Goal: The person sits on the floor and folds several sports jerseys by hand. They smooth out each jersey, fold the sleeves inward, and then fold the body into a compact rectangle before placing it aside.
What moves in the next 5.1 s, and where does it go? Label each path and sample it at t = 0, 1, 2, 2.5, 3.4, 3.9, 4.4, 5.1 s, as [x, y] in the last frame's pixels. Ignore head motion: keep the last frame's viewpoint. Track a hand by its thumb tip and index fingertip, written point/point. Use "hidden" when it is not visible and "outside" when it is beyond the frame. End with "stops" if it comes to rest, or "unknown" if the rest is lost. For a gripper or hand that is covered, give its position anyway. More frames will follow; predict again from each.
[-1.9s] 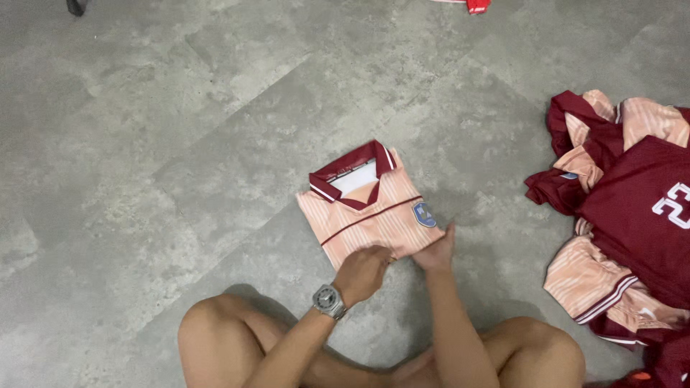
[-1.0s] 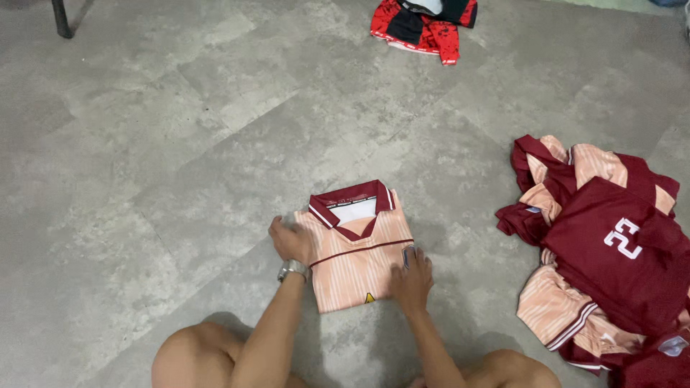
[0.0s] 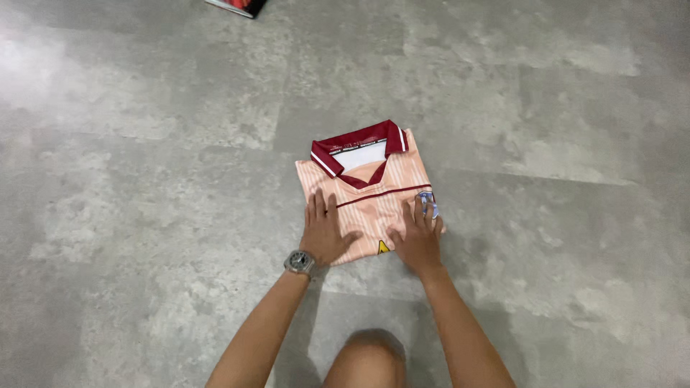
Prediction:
peach jersey with maroon collar and blue crest: [369, 196] [314, 136] [421, 259] stops
peach jersey with number 89: outside outside outside outside outside outside outside [566, 379]
left hand: [365, 241]/[336, 197] [357, 210]/[324, 182] [481, 382]/[486, 343] outside outside outside [621, 339]/[605, 336] outside/[455, 375]
right hand: [389, 233]/[405, 204] [365, 192]/[379, 162] outside outside outside outside outside outside

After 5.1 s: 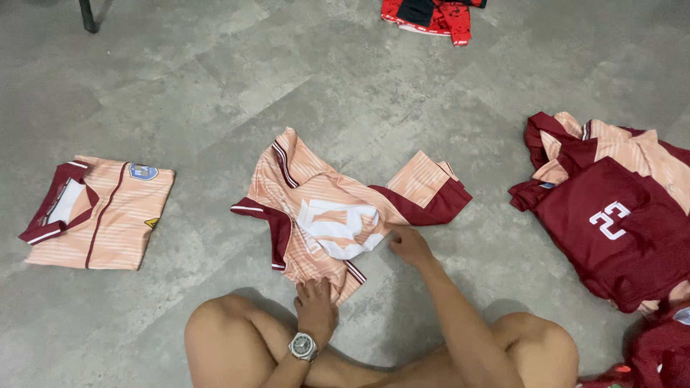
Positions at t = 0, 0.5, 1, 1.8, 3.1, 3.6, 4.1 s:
peach jersey with number 89: [334, 216] [337, 222] [312, 261] [321, 278] [415, 294] [398, 204] [454, 148]
left hand: [334, 305]/[322, 277] outside [666, 332]/[646, 309] [362, 313]/[363, 314] [200, 247]/[208, 245] [242, 133]/[257, 121] [168, 163]/[213, 139]
right hand: [393, 241]/[388, 221] [361, 262]/[356, 241] [327, 273]/[324, 258] [360, 251]/[349, 232] outside/[686, 163] [593, 142]/[586, 140] outside/[683, 186]

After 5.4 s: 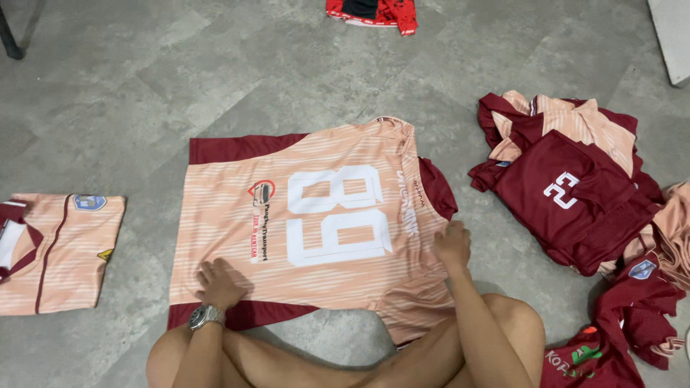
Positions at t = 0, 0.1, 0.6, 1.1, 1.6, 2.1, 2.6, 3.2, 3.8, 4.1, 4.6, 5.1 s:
peach jersey with number 89: [318, 224] [315, 224] [307, 233] [310, 228] [312, 226] [307, 229] [304, 231] [296, 229] [299, 226] stops
left hand: [250, 290]/[215, 260] [240, 287]/[209, 256] [246, 256]/[240, 243] [436, 218]/[426, 218] [418, 216]/[416, 216] [402, 225]/[392, 213] [280, 246]/[253, 231] [263, 244]/[240, 231] [264, 242]/[241, 229] [263, 242]/[240, 229] [263, 241]/[241, 229] [274, 191]/[246, 166]
right hand: [439, 234]/[451, 226] [439, 226]/[463, 219] [420, 244]/[430, 233] [440, 242]/[444, 247] [438, 241]/[434, 252] [442, 246]/[453, 245] [441, 212]/[441, 213] [387, 129]/[383, 125] [415, 128]/[409, 126] [373, 138]/[373, 141] [356, 138]/[373, 124] [354, 152]/[373, 139]

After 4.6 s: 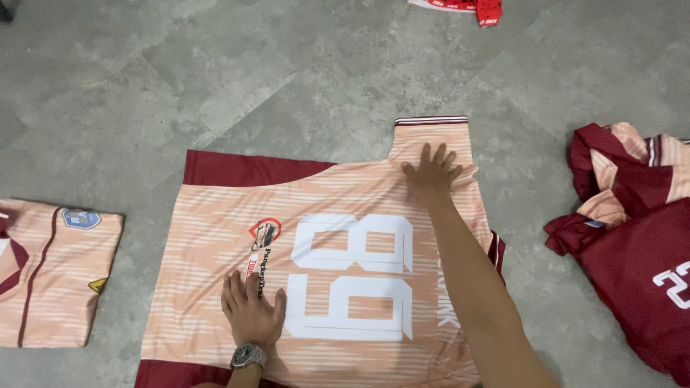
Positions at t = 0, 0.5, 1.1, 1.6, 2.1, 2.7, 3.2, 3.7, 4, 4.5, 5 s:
peach jersey with number 89: [326, 276] [326, 267] [338, 257] [342, 257] [343, 258] [345, 255] [344, 251] [354, 223] [354, 222] [357, 225] [358, 234]
left hand: [281, 292]/[255, 275] [298, 222]/[267, 187] [286, 259]/[257, 231] [284, 263]/[262, 227] [274, 309]/[233, 287] [281, 270]/[250, 238] [289, 238]/[259, 201] [296, 216]/[266, 175] [296, 213]/[264, 175] [279, 332]/[248, 297] [251, 352]/[243, 314]
right hand: [406, 162]/[429, 144] [402, 182]/[427, 165] [411, 160]/[428, 144] [406, 274]/[436, 258] [420, 300]/[458, 277] [428, 247]/[454, 224] [401, 199]/[423, 161] [411, 153]/[431, 130] [409, 184]/[427, 163] [395, 327]/[427, 292] [438, 387]/[447, 344]

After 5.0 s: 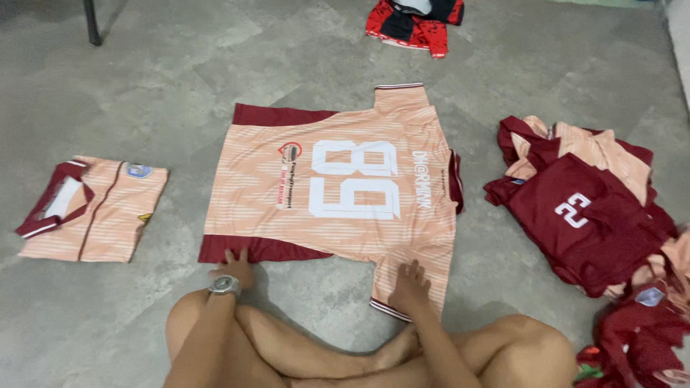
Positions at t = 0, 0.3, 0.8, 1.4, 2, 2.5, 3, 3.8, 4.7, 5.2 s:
left hand: [250, 276]/[244, 250] [235, 274]/[236, 256] [237, 272]/[234, 255] [250, 278]/[243, 271] [301, 249]/[301, 234] [249, 281]/[249, 256] [239, 248]/[241, 254] [227, 232]/[231, 233] [209, 220]/[202, 213] [196, 242]/[198, 236]
right hand: [398, 296]/[404, 267] [395, 323]/[394, 300] [399, 304]/[395, 296] [379, 285]/[382, 269] [354, 280]/[357, 263] [387, 300]/[387, 295] [406, 310]/[404, 302] [446, 241]/[439, 241] [450, 224]/[448, 221] [449, 239]/[448, 239]

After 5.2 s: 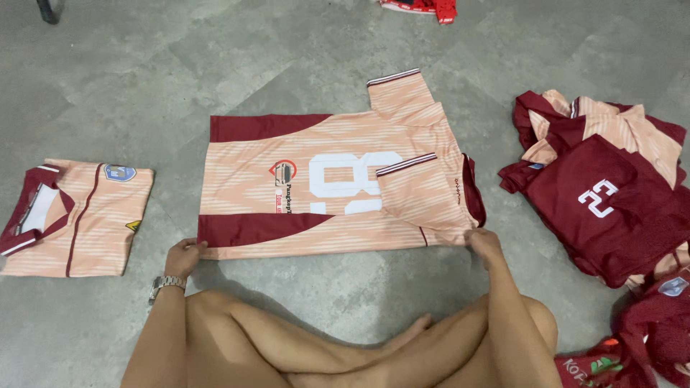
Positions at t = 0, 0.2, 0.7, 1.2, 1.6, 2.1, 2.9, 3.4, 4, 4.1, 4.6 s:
peach jersey with number 89: [343, 185] [341, 187] [338, 203] [338, 204] [332, 195] [336, 195] [339, 201] stops
left hand: [199, 248]/[200, 240] [198, 244]/[196, 245] [194, 268]/[193, 265] [217, 248]/[218, 225] [205, 227]/[194, 213] [194, 255]/[187, 246] [205, 246]/[199, 236] [243, 259]/[225, 240] [272, 240]/[270, 224] [313, 230]/[312, 215] [398, 195]/[381, 185]
right hand: [468, 236]/[466, 234] [472, 247]/[472, 246] [476, 269]/[478, 268] [433, 215]/[441, 203] [452, 191]/[457, 181] [465, 263]/[471, 254] [495, 248]/[495, 245] [451, 254]/[454, 255] [451, 230]/[450, 227] [450, 218]/[448, 213] [438, 195]/[441, 186]

